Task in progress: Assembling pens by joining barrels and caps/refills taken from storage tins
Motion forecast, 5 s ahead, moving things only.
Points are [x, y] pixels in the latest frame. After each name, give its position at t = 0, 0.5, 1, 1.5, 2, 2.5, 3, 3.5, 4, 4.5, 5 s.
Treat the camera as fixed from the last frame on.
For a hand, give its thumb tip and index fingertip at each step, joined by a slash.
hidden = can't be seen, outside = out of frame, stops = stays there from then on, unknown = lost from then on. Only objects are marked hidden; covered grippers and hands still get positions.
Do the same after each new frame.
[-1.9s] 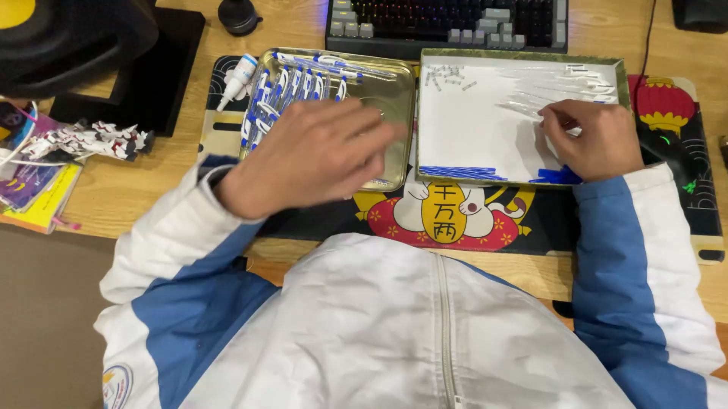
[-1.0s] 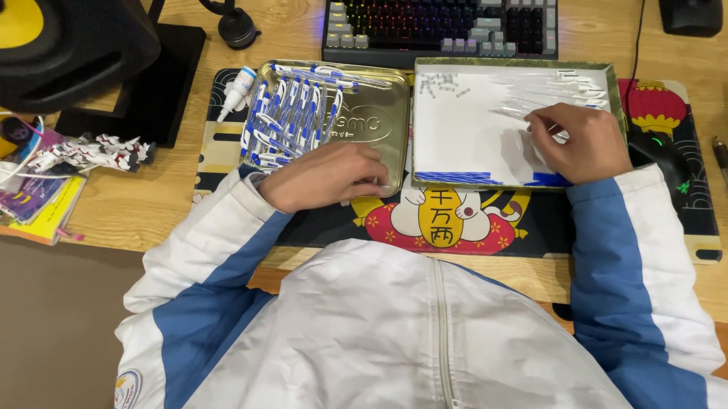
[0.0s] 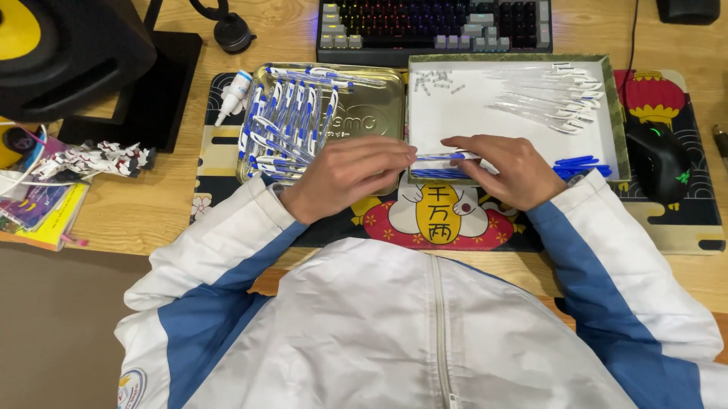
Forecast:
clear pen with white clip: [432, 157] [428, 157] [422, 133] [423, 140] [416, 144] [421, 143] [420, 141] [425, 139] [428, 143] stops
blue pen plunger: hidden hidden [455, 114] [463, 117] [455, 125] [456, 124] [450, 118] [450, 118] [458, 133] [492, 121] [572, 158]
left hand: [403, 170]/[415, 167] [420, 168]/[432, 146] [408, 146]/[426, 128] [424, 147]/[437, 135] [420, 145]/[435, 128] [420, 148]/[435, 126] [418, 151]/[433, 127] [416, 153]/[434, 122] [417, 153]/[442, 130] [414, 155]/[432, 131] [414, 156]/[428, 140]
right hand: [461, 159]/[446, 138] [452, 167]/[440, 153] [474, 136]/[463, 105] [448, 173]/[431, 168] [442, 175]/[427, 169] [432, 181]/[419, 175] [427, 179]/[415, 172] [446, 163]/[427, 168] [470, 129]/[455, 132] [511, 119]/[506, 115] [587, 155]/[573, 153]

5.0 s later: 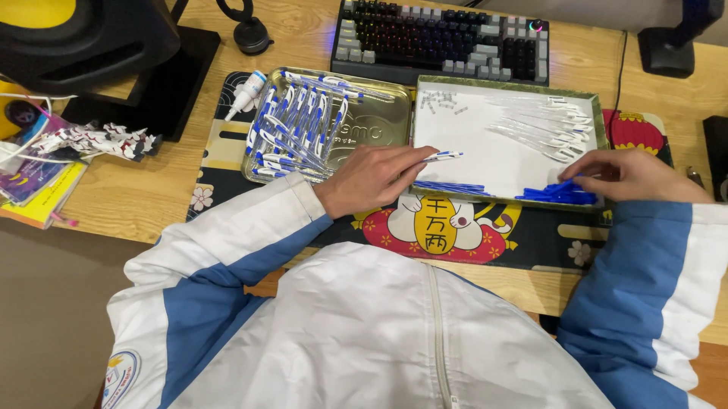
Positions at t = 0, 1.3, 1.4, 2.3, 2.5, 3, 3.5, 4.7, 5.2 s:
clear pen with white clip: [430, 157] [425, 166] [425, 167] [426, 144] [420, 133] [415, 121] [413, 114] [409, 92] [459, 143]
thin blue ink refill: [457, 153] hidden hidden [464, 146] [471, 137] [492, 120] [458, 168] [444, 182] hidden
left hand: [420, 167]/[434, 152] [414, 167]/[434, 166] [414, 168]/[435, 168] [394, 151]/[426, 138] [394, 142]/[421, 126] [396, 131]/[416, 113] [395, 121]/[416, 107] [390, 109]/[418, 84] [446, 147]/[461, 134]
right hand: [576, 183]/[563, 180] [452, 180]/[441, 160] [452, 181]/[442, 165] [488, 154]/[477, 147] [498, 148]/[487, 141] [515, 135]/[507, 126] [467, 174]/[463, 167] [451, 191]/[445, 180] [459, 164]/[455, 150]

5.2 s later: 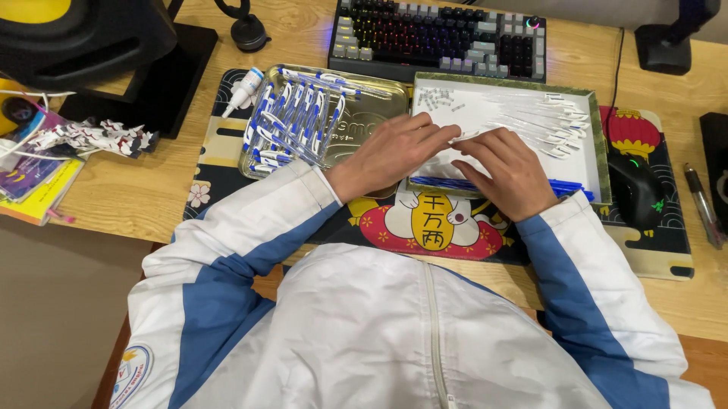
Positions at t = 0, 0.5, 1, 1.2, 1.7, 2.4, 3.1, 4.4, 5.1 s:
clear pen with white clip: [457, 140] [462, 149] [520, 113] [530, 117] [538, 118] hidden hidden hidden hidden
clear pen with white clip: hidden hidden hidden hidden hidden hidden [345, 94] [423, 144] [426, 138]
left hand: [444, 144]/[458, 131] [452, 157]/[462, 144] [427, 148]/[444, 146] [429, 150]/[442, 149] [396, 119]/[403, 113] [371, 118]/[359, 105] [344, 117]/[342, 112] [420, 149]/[433, 141] [412, 150]/[436, 127]
right hand: [457, 160]/[453, 146] [464, 152]/[467, 146] [540, 121]/[547, 120] [551, 126]/[558, 124] [568, 125]/[571, 123] [543, 118]/[544, 125] [539, 124]/[534, 125] [429, 197]/[420, 193] [421, 190]/[421, 190]

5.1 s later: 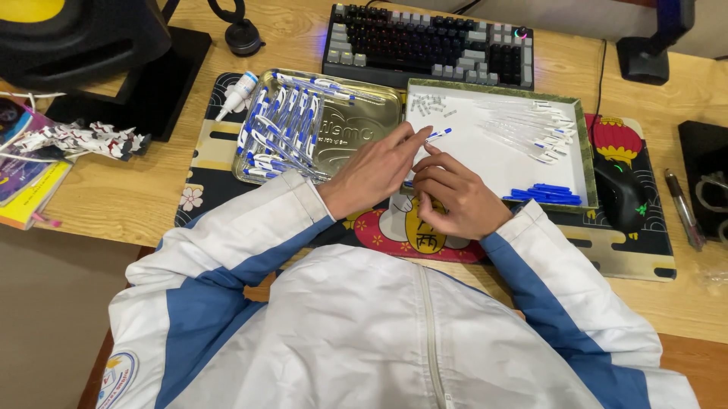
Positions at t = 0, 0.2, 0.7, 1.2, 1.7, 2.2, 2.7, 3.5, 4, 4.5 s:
clear pen with white clip: [421, 142] [424, 142] [429, 146] [431, 156] [434, 150] [425, 148] [423, 151] [431, 155] [431, 141] [416, 121]
blue pen plunger: [447, 131] [445, 125] [451, 131] [453, 154] [489, 152] [538, 185] [549, 185] hidden hidden hidden
thin blue ink refill: hidden hidden hidden hidden hidden [458, 146] [454, 151] [459, 157] [467, 143] [441, 170]
left hand: [408, 154]/[431, 131] [412, 154]/[434, 129] [409, 165]/[434, 140] [410, 159]/[441, 150] [404, 161]/[435, 142] [405, 156]/[426, 139] [406, 160]/[423, 142] [406, 160]/[432, 153] [399, 150]/[429, 139] [392, 133]/[419, 118]
right hand: [416, 193]/[416, 193] [416, 184]/[418, 187] [441, 170]/[439, 195] [460, 156]/[451, 151] [503, 161]/[502, 154] [560, 190]/[548, 185] [566, 183]/[551, 182] [456, 161]/[449, 149] [488, 147]/[478, 141] [462, 172]/[461, 166]

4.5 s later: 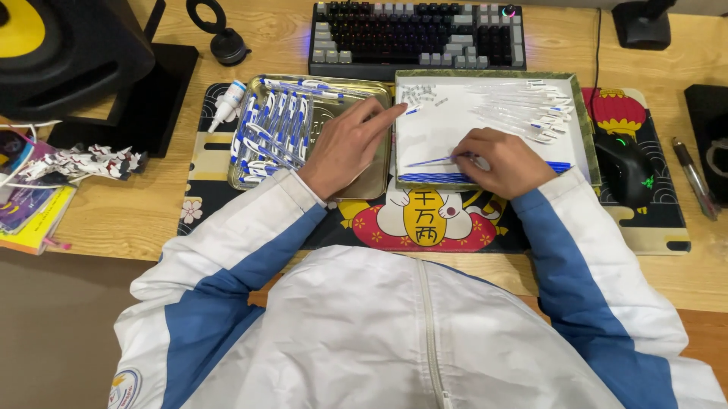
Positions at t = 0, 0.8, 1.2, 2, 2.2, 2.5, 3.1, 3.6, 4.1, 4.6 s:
clear pen with white clip: [403, 114] [406, 113] [404, 102] [445, 99] [458, 98] [451, 106] [520, 116] [520, 111] hidden hidden
left hand: [380, 127]/[406, 110] [389, 122]/[407, 110] [388, 110]/[411, 101] [397, 89]/[398, 95] [417, 110]/[448, 91] [449, 124]/[450, 91] [332, 110]/[330, 117] [343, 128]/[328, 132] [332, 132]/[306, 114] [335, 139]/[334, 132]
right hand: [456, 161]/[455, 154] [449, 166]/[448, 168] [456, 121]/[455, 122] [461, 108]/[457, 95] [455, 110]/[458, 84] [458, 120]/[456, 101] [544, 118]/[556, 109] [539, 114]/[551, 110] [525, 94]/[530, 105] [500, 117]/[502, 119]

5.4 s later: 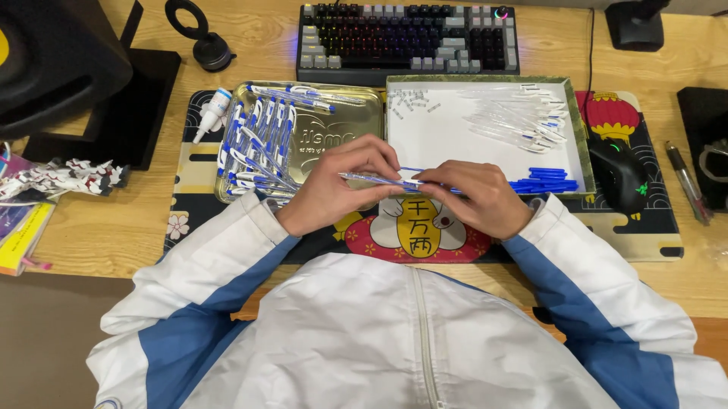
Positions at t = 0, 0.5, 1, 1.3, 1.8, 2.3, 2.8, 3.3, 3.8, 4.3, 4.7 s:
clear pen with white clip: [384, 181] [408, 181] [399, 167] [399, 159] [405, 153] [405, 154] [411, 162] [409, 157] [392, 140] stops
blue pen plunger: hidden hidden [435, 153] [431, 139] [430, 133] [429, 130] [445, 148] [447, 149] [478, 113] [435, 165] [421, 179]
left hand: [397, 192]/[398, 180] [398, 185]/[413, 171] [399, 174]/[412, 161] [394, 166]/[409, 149] [399, 167]/[412, 141] [402, 170]/[412, 142] [404, 171]/[419, 152] [394, 167]/[416, 149] [382, 149]/[398, 136] [382, 148]/[398, 135] [384, 152]/[399, 141]
right hand: [425, 187]/[417, 179] [420, 184]/[415, 175] [412, 206]/[410, 194] [407, 208]/[400, 202] [393, 227]/[404, 212] [394, 225]/[406, 215] [457, 144]/[449, 140] [454, 140]/[450, 167] [495, 115]/[484, 112] [447, 168]/[442, 159] [433, 184]/[428, 174]

